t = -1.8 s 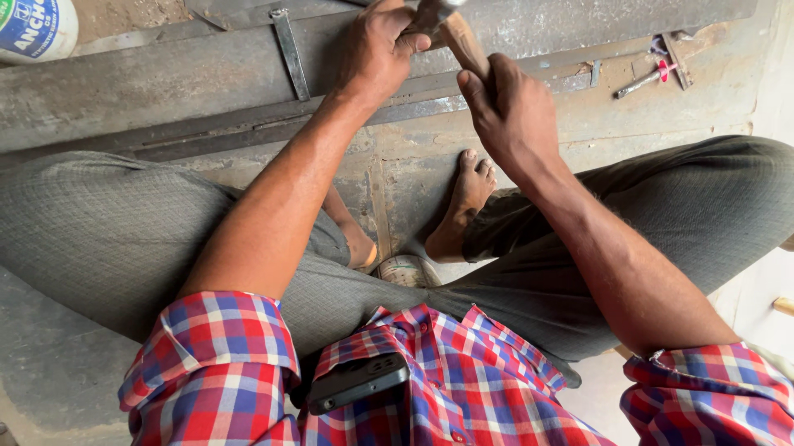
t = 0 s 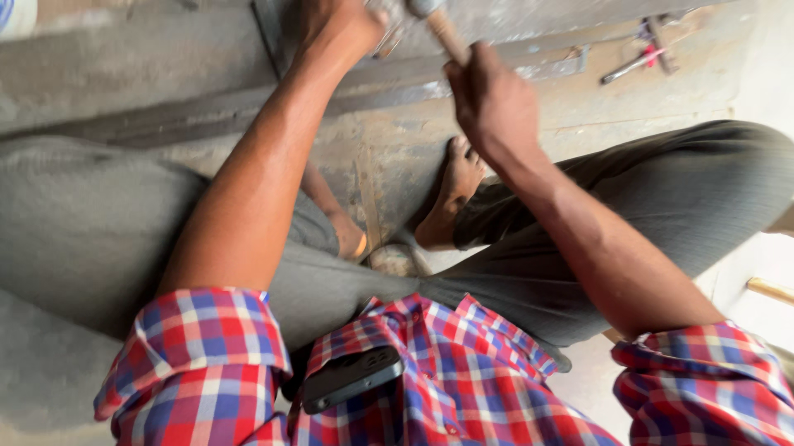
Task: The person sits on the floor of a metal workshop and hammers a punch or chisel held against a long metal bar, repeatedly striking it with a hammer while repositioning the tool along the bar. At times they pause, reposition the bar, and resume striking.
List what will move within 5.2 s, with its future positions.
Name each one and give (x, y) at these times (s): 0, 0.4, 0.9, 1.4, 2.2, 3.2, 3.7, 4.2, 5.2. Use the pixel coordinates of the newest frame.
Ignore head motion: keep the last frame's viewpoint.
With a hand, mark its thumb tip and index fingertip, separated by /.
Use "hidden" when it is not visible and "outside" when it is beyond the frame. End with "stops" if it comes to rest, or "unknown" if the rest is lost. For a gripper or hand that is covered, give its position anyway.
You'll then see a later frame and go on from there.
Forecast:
wooden-handled hammer: (452, 42) (475, 57) (467, 80) (537, 3) (463, 37) (446, 33) (448, 49) (432, 41) (500, 44)
small metal hinge plate: (390, 30) (389, 70) (389, 70) outside (367, 7) hidden hidden hidden (440, 28)
left hand: (382, 16)/outside (405, 47)/(402, 4) (411, 92)/(444, 18) outside (382, 18)/outside unknown
right hand: (450, 70)/(470, 83) (441, 66)/(458, 66) (435, 60)/(444, 63) (499, 41)/(500, 36) (444, 50)/(460, 66) (435, 45)/(439, 59) (435, 56)/(444, 68) (419, 55)/(432, 68) (450, 49)/(469, 44)

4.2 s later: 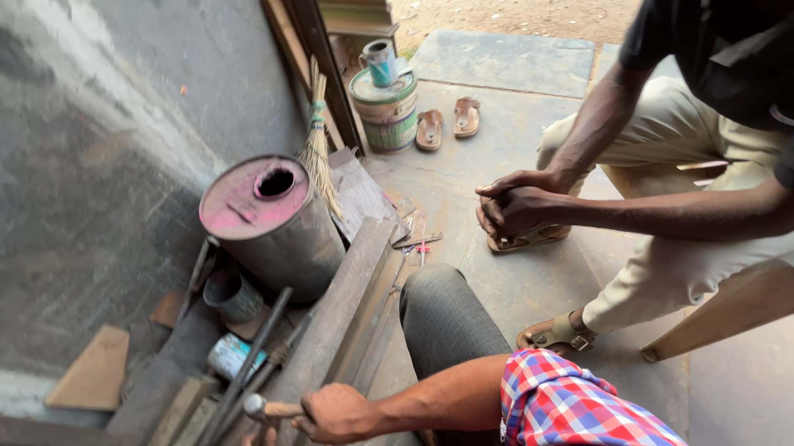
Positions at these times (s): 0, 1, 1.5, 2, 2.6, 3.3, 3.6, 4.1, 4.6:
wooden-handled hammer: (298, 411) (295, 393) (301, 403) (313, 400) (300, 411) (304, 408) (309, 400) (316, 408) (320, 407)
small metal hinge plate: hidden (301, 398) (315, 411) (324, 410) (306, 425) (312, 424) (308, 422) (302, 420) (312, 412)
left hand: (270, 413)/(262, 424) (261, 421)/(249, 412) (266, 421)/(269, 425) outside outside outside/(263, 444) outside/(260, 438) outside/(248, 445) (291, 440)/(265, 443)
right hand: (296, 427)/(316, 416) (282, 422)/(288, 409) (289, 433)/(294, 420) (308, 427)/(313, 414) (289, 439)/(294, 426) (289, 435)/(294, 423) (289, 420)/(301, 414) (294, 420)/(314, 418) (296, 415)/(314, 416)

